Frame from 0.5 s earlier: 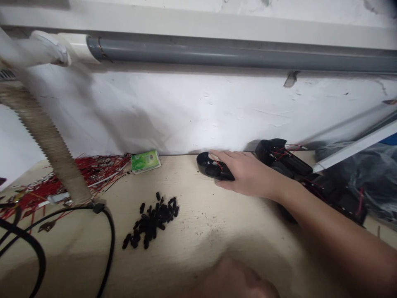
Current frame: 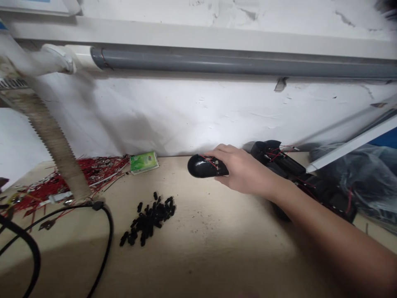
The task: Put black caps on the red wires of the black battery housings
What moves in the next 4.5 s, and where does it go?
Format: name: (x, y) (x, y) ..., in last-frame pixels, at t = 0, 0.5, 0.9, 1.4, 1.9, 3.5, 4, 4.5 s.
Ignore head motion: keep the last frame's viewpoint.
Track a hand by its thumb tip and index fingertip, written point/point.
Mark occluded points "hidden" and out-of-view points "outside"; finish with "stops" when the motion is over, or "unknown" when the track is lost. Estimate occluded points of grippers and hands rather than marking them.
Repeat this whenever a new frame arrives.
black battery housing with red wire: (211, 174) (208, 181) (203, 197) (194, 194) (203, 195) (214, 185) stops

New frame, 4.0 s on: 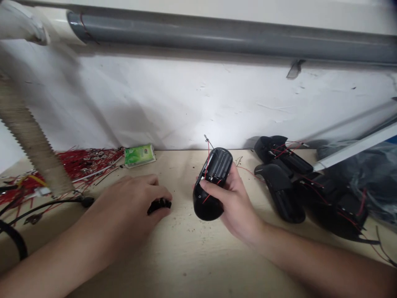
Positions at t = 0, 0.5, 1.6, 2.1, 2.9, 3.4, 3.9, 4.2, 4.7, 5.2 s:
black battery housing with red wire: (212, 184) (212, 184) (212, 186) (212, 187) (211, 188) (211, 188) (208, 190) (206, 194) (205, 199) (206, 200)
small black cap: hidden (164, 200) (182, 184) (184, 186) (177, 186) (182, 185) (184, 188) (186, 191) (189, 197) (191, 197)
left hand: (167, 204)/(172, 207) (166, 199)/(171, 207) (183, 181)/(183, 180) (189, 185)/(187, 182) (182, 187)/(184, 182) (190, 187)/(187, 180) (190, 191)/(188, 183) (192, 194)/(191, 191) (199, 201)/(192, 202) (198, 202)/(192, 201)
right hand: (201, 180)/(212, 165) (200, 181)/(212, 166) (198, 185)/(211, 166) (198, 186)/(210, 166) (197, 186)/(209, 167) (198, 186)/(210, 167) (195, 189)/(206, 168) (192, 194)/(202, 170) (192, 203)/(201, 176) (194, 205)/(199, 175)

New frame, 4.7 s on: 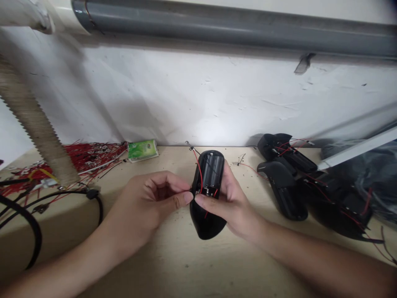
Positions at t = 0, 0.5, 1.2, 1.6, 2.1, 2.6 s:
black battery housing with red wire: (208, 194) (208, 195) (210, 202) (203, 205) (201, 209) (201, 208)
left hand: (202, 196)/(195, 197) (201, 196)/(195, 196) (211, 207)/(221, 195) (210, 211)/(216, 192) (214, 227)/(209, 198) (219, 240)/(206, 200)
right hand: (195, 197)/(204, 171) (196, 199)/(202, 170) (205, 209)/(198, 170) (201, 215)/(187, 169) (199, 231)/(181, 184) (194, 239)/(181, 181)

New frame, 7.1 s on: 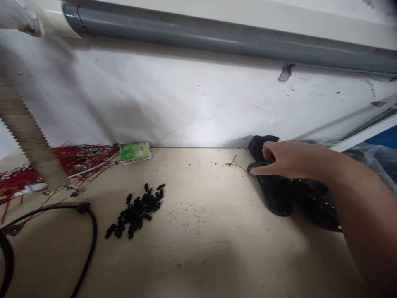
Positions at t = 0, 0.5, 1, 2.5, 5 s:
black battery housing with red wire: (272, 187) (233, 142) (170, 188) (199, 191) (189, 191)
right hand: (249, 169)/(269, 163) (233, 139)/(243, 114) (179, 218)/(181, 180) (189, 194)/(198, 160) (187, 206)/(197, 157)

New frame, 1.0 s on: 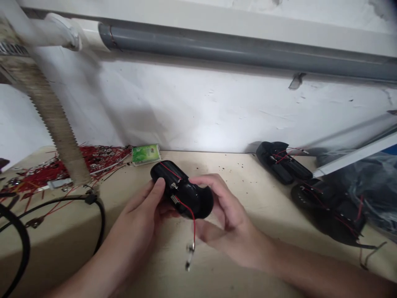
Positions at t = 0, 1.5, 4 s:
black battery housing with red wire: (182, 190) (210, 194) (200, 193)
left hand: (173, 175)/(180, 177) (201, 249)/(223, 236) (192, 254)/(218, 232)
right hand: (192, 220)/(193, 182) (200, 197)/(208, 164) (198, 208)/(208, 161)

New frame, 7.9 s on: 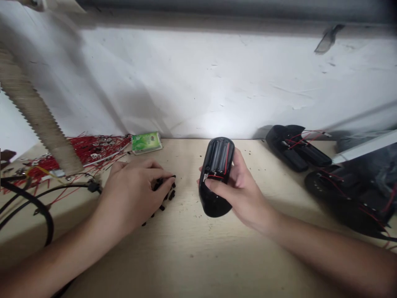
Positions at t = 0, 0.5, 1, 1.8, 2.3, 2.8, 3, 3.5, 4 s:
small black cap: hidden hidden hidden (187, 183) (185, 183) (176, 184) (179, 186) (182, 191) (192, 194)
left hand: (172, 177)/(174, 182) (169, 172)/(169, 175) unknown

